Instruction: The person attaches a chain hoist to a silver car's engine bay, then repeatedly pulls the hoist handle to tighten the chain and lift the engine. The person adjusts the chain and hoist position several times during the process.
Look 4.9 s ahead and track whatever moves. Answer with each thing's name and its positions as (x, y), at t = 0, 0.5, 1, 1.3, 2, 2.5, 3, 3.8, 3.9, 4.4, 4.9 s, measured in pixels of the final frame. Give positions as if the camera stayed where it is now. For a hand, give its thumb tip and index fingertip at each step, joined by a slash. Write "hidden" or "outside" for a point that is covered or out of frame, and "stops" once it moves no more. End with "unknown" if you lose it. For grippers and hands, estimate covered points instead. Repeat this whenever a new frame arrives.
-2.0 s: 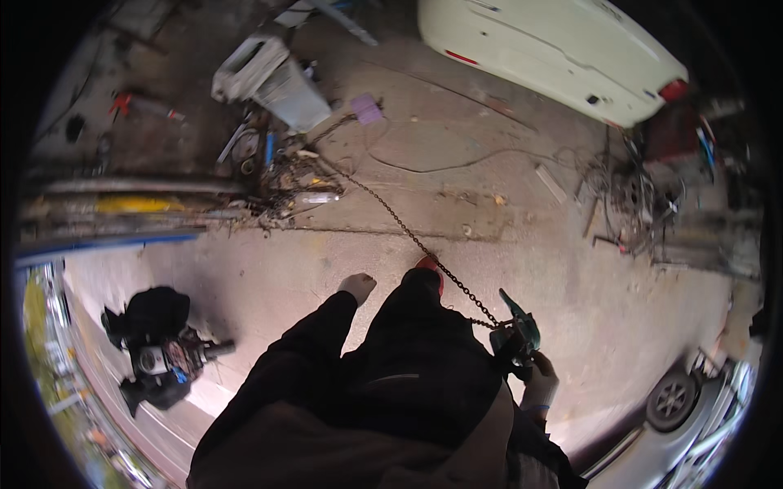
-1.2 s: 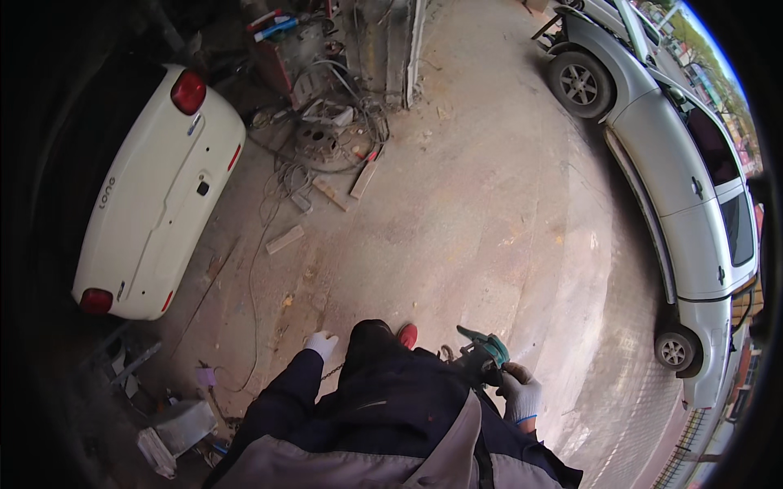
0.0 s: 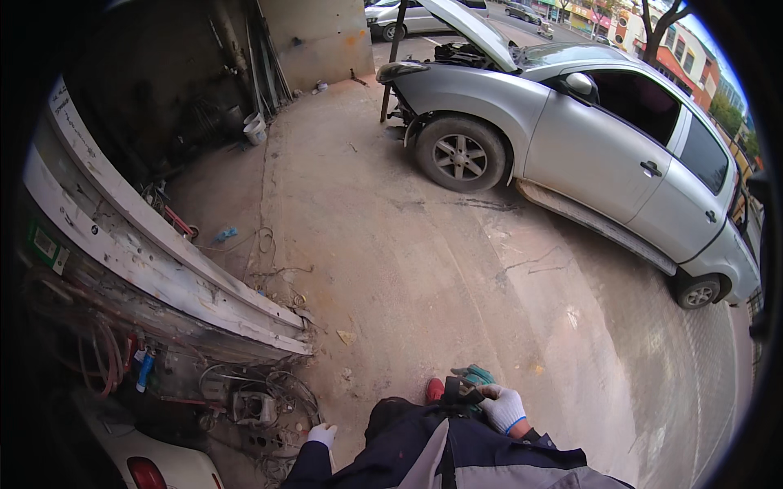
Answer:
teal lever chain hoist: (467, 386) (435, 264) (385, 168) (382, 123) (366, 128) (359, 109) (355, 96) (351, 83) (353, 81) (357, 73) (358, 74)
long hoist chain with hook: (409, 392) (397, 257) (358, 164) (357, 124) hidden hidden hidden (345, 67) (346, 65) (351, 62) (358, 62)
left hand: (332, 425)/(332, 427) (347, 384)/(347, 393) (287, 216)/(285, 221) (301, 217)/(301, 226) (261, 154)/(262, 159) (279, 128)/(277, 134) (284, 120)/(282, 123) (302, 77)/(302, 80) (301, 78)/(301, 81) (310, 71)/(309, 73) (328, 56)/(328, 59)
right hand: (479, 401)/(475, 393) (441, 272)/(442, 272) (392, 170)/(391, 173) (383, 127)/(382, 130) (371, 122)/(375, 125) (359, 119)/(361, 122) (351, 95)/(353, 99) (349, 81)/(349, 86) (349, 79)/(349, 84) (356, 72)/(357, 75) (358, 72)/(360, 76)

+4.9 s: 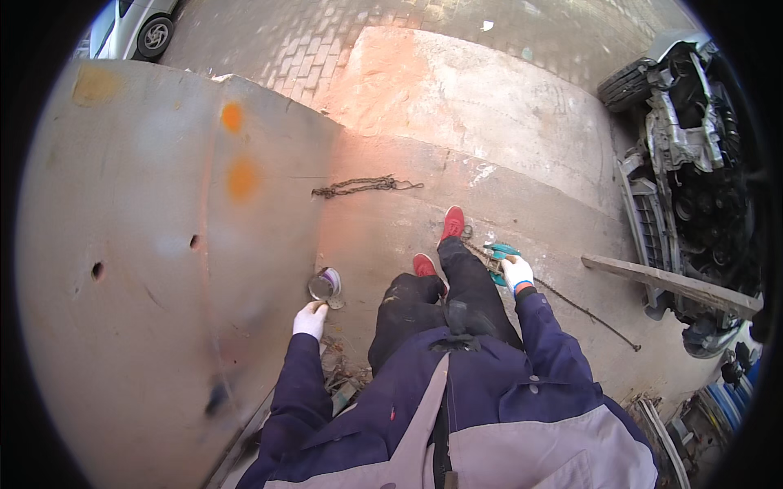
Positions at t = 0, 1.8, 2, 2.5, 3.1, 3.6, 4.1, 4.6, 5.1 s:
teal lever chain hoist: (500, 259) (414, 188) (411, 190) (408, 188) (408, 188) (410, 187) (411, 191) (407, 199) (405, 200)
long hoist chain with hook: (581, 308) (487, 209) (487, 209) (487, 209) (487, 209) (487, 209) (487, 209) (487, 215) (489, 221)
left hand: (324, 307)/(321, 303) (400, 210)/(402, 209) (396, 209)/(401, 210) (397, 203)/(404, 211) (397, 208)/(399, 209) (401, 208)/(404, 210) (404, 203)/(404, 201) (383, 204)/(384, 202) (376, 204)/(380, 201)
right hand: (501, 259)/(504, 256) (408, 215)/(406, 205) (402, 215)/(399, 208) (402, 213)/(400, 208) (404, 212)/(405, 207) (404, 211)/(407, 207) (414, 207)/(417, 214) (427, 200)/(425, 213) (449, 212)/(440, 209)

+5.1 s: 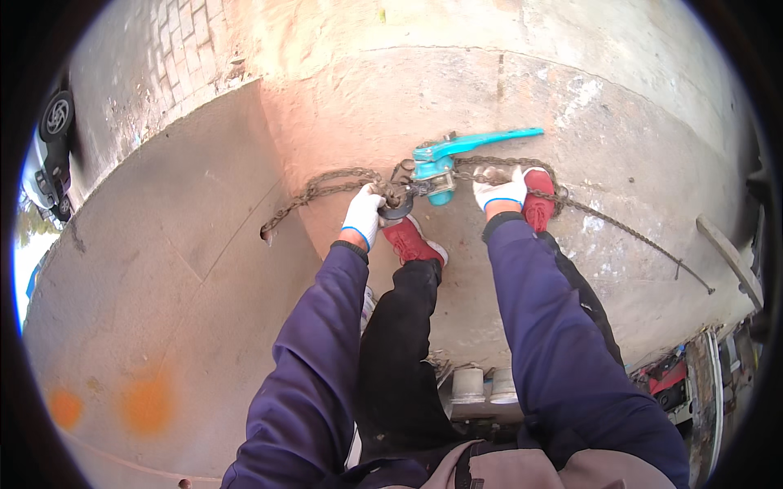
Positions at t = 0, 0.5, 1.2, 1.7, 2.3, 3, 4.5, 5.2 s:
teal lever chain hoist: (433, 172) (462, 171) (497, 166) stops
long hoist chain with hook: (608, 220) (628, 263) (661, 468) hidden hidden hidden hidden hidden
short rusty anchor chain: (324, 186) (362, 202) stops
left hand: (382, 199)/(387, 186) (398, 206)/(398, 191) (495, 434)/(504, 405) outside/(588, 480) outside/(598, 480) unknown
right hand: (519, 168)/(503, 167) (611, 254)/(600, 265) (645, 413)/(629, 431) outside (710, 387)/(707, 400) unknown

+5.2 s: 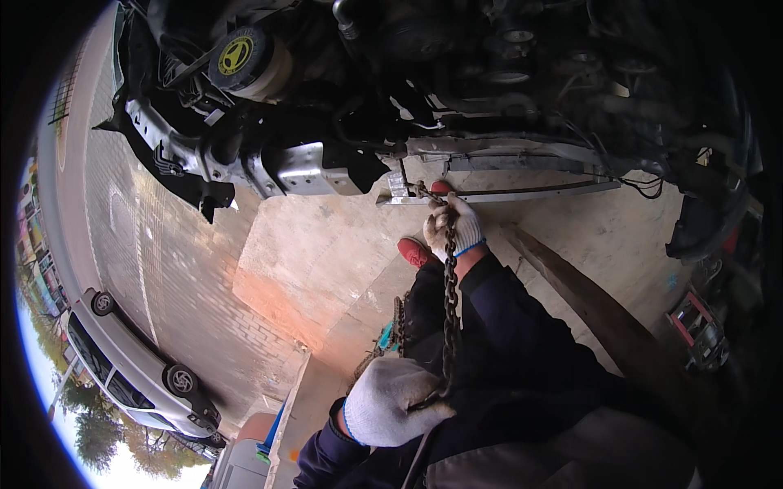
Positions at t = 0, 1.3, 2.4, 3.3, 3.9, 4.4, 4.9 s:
long hoist chain with hook: (450, 300) (404, 208) (415, 203) (404, 206) (418, 236) (440, 214) (469, 208)
left hand: (453, 409)/(429, 397) (374, 242)/(369, 248) (432, 259)/(424, 259) (392, 251)/(386, 250) (419, 290)/(409, 293) (453, 270)/(444, 268) (474, 251)/(464, 251)
right hand: (451, 194)/(435, 202) (461, 209)/(452, 220) (366, 126)/(376, 127) (455, 198)/(439, 208) (417, 163)/(420, 164) (385, 125)/(385, 127) (409, 139)/(413, 139)

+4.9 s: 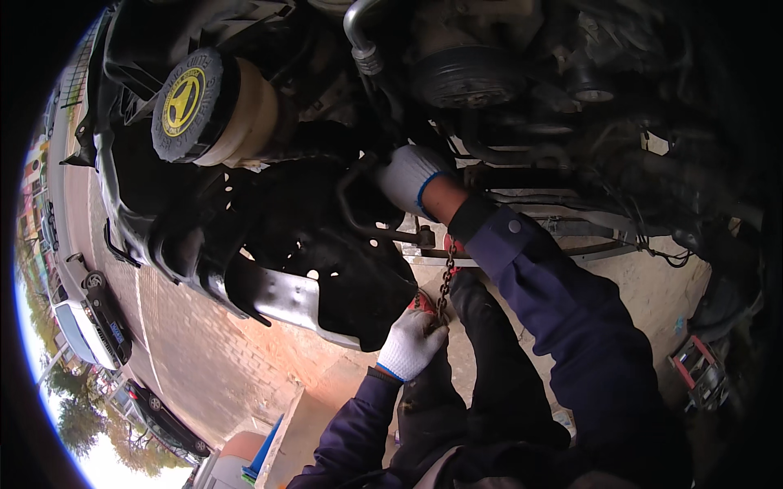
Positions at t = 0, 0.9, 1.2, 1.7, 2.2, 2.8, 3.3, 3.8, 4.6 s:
long hoist chain with hook: (447, 279) (370, 342) (367, 341) (417, 231) (425, 250) (426, 275) (417, 276) (418, 285) hidden
left hand: (444, 330)/(434, 326) (438, 318)/(432, 310) (438, 322)/(430, 315) (419, 323)/(411, 309) (437, 333)/(430, 316) (433, 342)/(422, 345) (424, 346)/(414, 348) (440, 349)/(430, 349) (341, 356)/(342, 334)
right hand: (384, 181)/(392, 180) (406, 178)/(410, 164) (391, 170)/(402, 165) (371, 177)/(368, 172) (378, 161)/(380, 160) (377, 170)/(380, 166) (356, 170)/(362, 162) (352, 174)/(360, 172) (359, 159)/(360, 156)

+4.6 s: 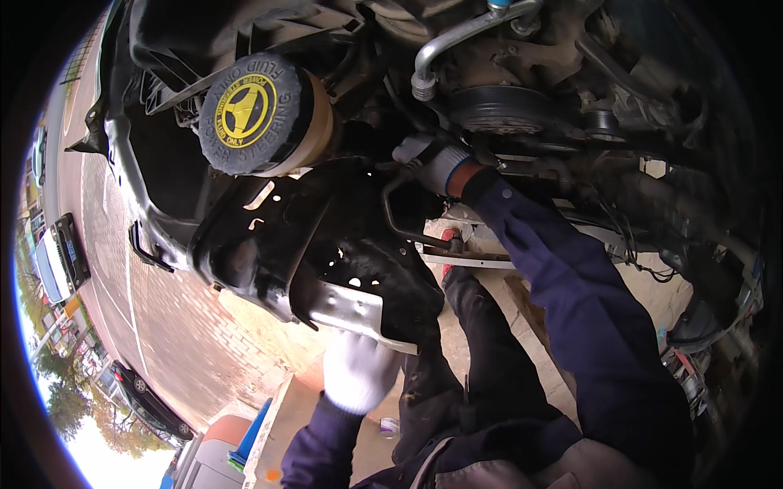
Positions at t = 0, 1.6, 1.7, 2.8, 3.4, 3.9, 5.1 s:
left hand: (392, 348)/(393, 328) (255, 183)/(232, 81) (256, 182)/(232, 80) (260, 196)/(233, 86) (260, 193)/(230, 87) (261, 189)/(228, 87) (254, 174)/(208, 74)
right hand: (405, 163)/(405, 159) (392, 172)/(393, 163) (392, 172)/(393, 163) (398, 179)/(405, 164) (385, 182)/(411, 164) (384, 174)/(409, 169) (413, 164)/(415, 160)

